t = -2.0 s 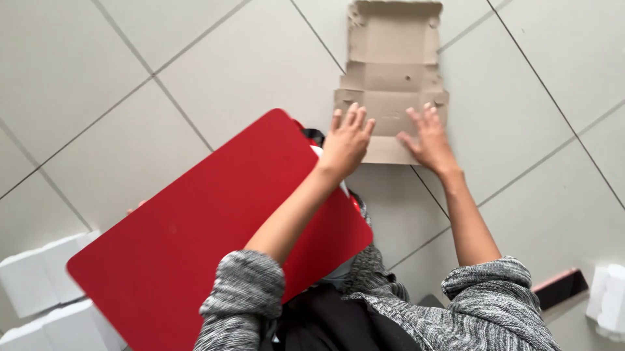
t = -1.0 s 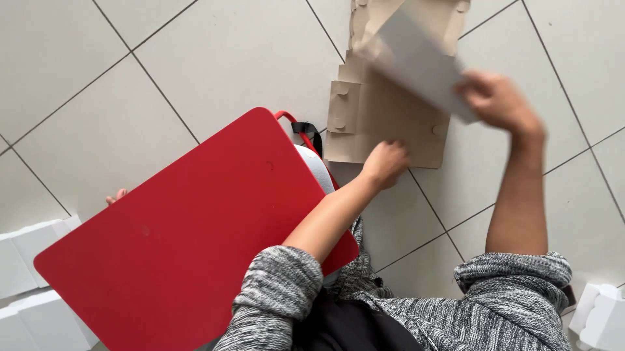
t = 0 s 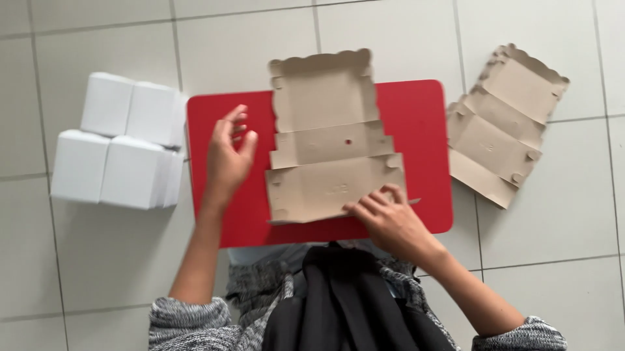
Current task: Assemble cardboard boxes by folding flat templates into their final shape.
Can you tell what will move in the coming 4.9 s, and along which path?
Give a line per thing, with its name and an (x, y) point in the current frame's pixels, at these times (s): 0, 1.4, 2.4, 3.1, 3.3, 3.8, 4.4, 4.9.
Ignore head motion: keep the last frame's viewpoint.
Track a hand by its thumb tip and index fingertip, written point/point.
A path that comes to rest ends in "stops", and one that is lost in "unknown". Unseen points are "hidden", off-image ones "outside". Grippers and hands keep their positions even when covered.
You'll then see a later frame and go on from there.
white and brown cardboard box template: (332, 144) (343, 179) (343, 176) (342, 175) (345, 173) (337, 148) (301, 158) (297, 160)
left hand: (253, 136)/(242, 105) (295, 197)/(267, 166) (329, 172)/(338, 139) (306, 140)/(328, 123) (307, 127)/(322, 128) (356, 190)/(350, 165) (346, 190)/(348, 179) (347, 196)/(350, 184)
right hand: (366, 213)/(350, 209) (383, 187)/(399, 150) (340, 163)/(337, 139) (366, 152)/(374, 123) (379, 145)/(397, 117) (407, 149)/(416, 154) (369, 183)/(372, 194) (355, 188)/(363, 191)

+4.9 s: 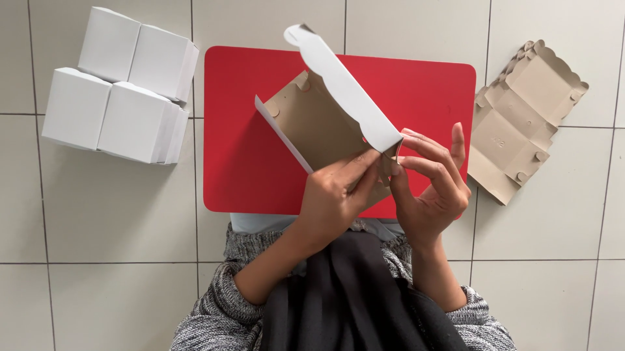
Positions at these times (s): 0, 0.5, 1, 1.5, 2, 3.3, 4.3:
white and brown cardboard box template: (330, 122) (332, 119) (336, 114) (334, 112) (335, 110) (332, 109) (361, 125)
left hand: (379, 165)/(385, 153) (381, 164)/(387, 152) (381, 166)/(380, 155) (380, 163)/(381, 154) (384, 162)/(380, 153) (382, 156)/(381, 139) (299, 180)/(305, 182)
right hand: (390, 157)/(396, 162) (393, 156)/(400, 164) (392, 158)/(394, 169) (389, 158)/(391, 167) (389, 154)/(392, 159) (388, 152)/(391, 159) (455, 94)/(444, 107)

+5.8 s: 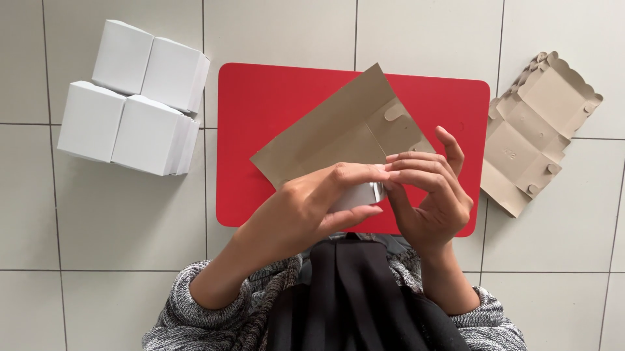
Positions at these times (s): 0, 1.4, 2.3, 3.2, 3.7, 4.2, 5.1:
white and brown cardboard box template: (342, 146) (358, 104) (350, 97) (320, 109) (321, 116) (321, 123) (319, 121)
left hand: (378, 216)/(382, 175) (380, 179)/(383, 145) (366, 153)/(368, 140) (355, 168)/(350, 161) (355, 169)/(356, 166) (359, 179)/(365, 173) (338, 174)/(340, 168)
right hand: (388, 170)/(390, 180) (463, 109)/(498, 93) (432, 113)/(452, 82) (393, 170)/(399, 172) (372, 176)/(376, 182) (371, 174)/(372, 181) (361, 171)/(366, 173)

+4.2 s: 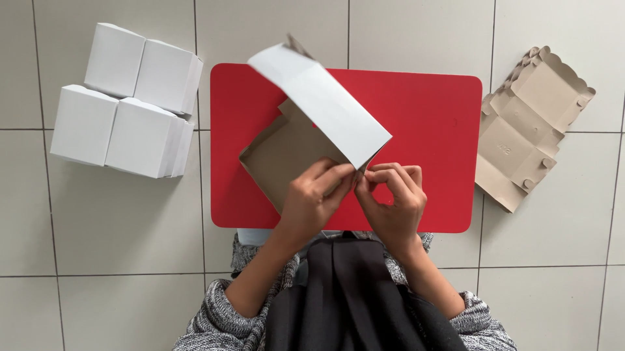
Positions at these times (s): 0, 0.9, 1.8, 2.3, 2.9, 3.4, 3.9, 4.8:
white and brown cardboard box template: (312, 122) (312, 120) (299, 130) (318, 134) (371, 185) (376, 176) (369, 169) (365, 173)
left hand: (352, 177)/(358, 171) (332, 173)/(334, 167) (357, 178)/(345, 179) (345, 176)/(341, 152) (380, 285)/(403, 206) (388, 190)/(392, 195) (358, 120)/(375, 142) (374, 174)/(366, 156)
right hand: (363, 172)/(365, 179) (355, 169)/(360, 171) (346, 180)/(353, 176) (429, 158)/(391, 128) (425, 242)/(439, 143) (420, 205)/(433, 146) (408, 203)/(419, 150) (376, 186)/(388, 153)

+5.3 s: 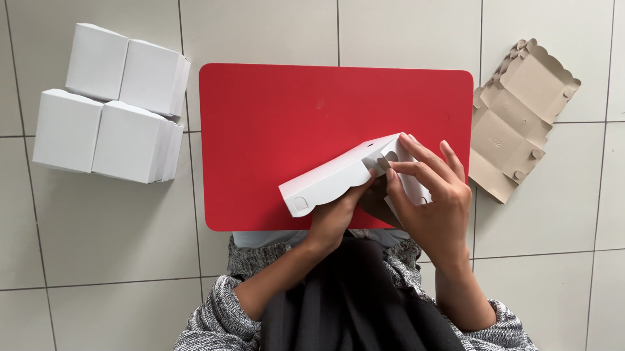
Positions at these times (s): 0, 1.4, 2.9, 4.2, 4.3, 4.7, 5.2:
white and brown cardboard box template: (361, 175) (362, 164) (358, 150) (356, 180) (353, 187) (360, 195) (343, 175)
left hand: (372, 173)/(372, 160) (381, 188)/(386, 174) (385, 170)/(380, 157) (242, 193)/(268, 127) (278, 179)/(303, 154) (351, 211)/(327, 132) (321, 175)/(308, 123)
right hand: (392, 169)/(391, 174) (380, 169)/(380, 146) (392, 171)/(395, 176) (436, 161)/(434, 146) (419, 162)/(422, 144) (373, 187)/(408, 139) (351, 229)/(350, 198)

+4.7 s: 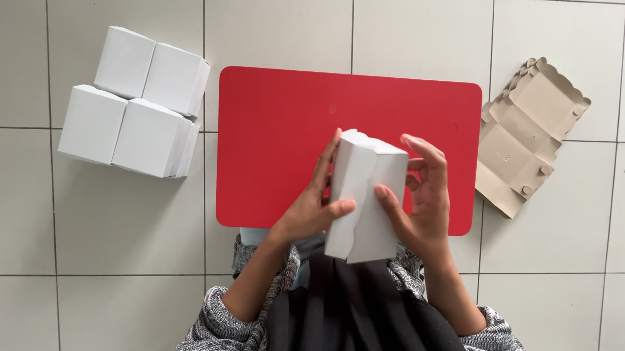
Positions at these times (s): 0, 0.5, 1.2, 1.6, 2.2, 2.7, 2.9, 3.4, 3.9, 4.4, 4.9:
white and brown cardboard box template: (366, 195) (344, 176) (320, 162) (236, 169) outside outside outside outside outside stops
left hand: (357, 208)/(338, 134) (330, 172)/(319, 123) (359, 193)/(317, 113) (339, 186)/(304, 138) (284, 154)/(222, 116) (367, 43)/(347, 2) (397, 35)/outside (410, 53)/(406, 13) (396, 70)/(398, 25) (422, 117)/(430, 100) (462, 138)/(478, 131)
right hand: (379, 186)/(415, 141) (356, 228)/(356, 196) (385, 211)/(396, 152) (362, 163)/(369, 134) (329, 105)/(328, 107) (452, 13)/(449, 5) (474, 19)/(462, 16) (485, 39)/(472, 30) (474, 73)/(495, 65) (458, 131)/(472, 118) (453, 161)/(473, 145)

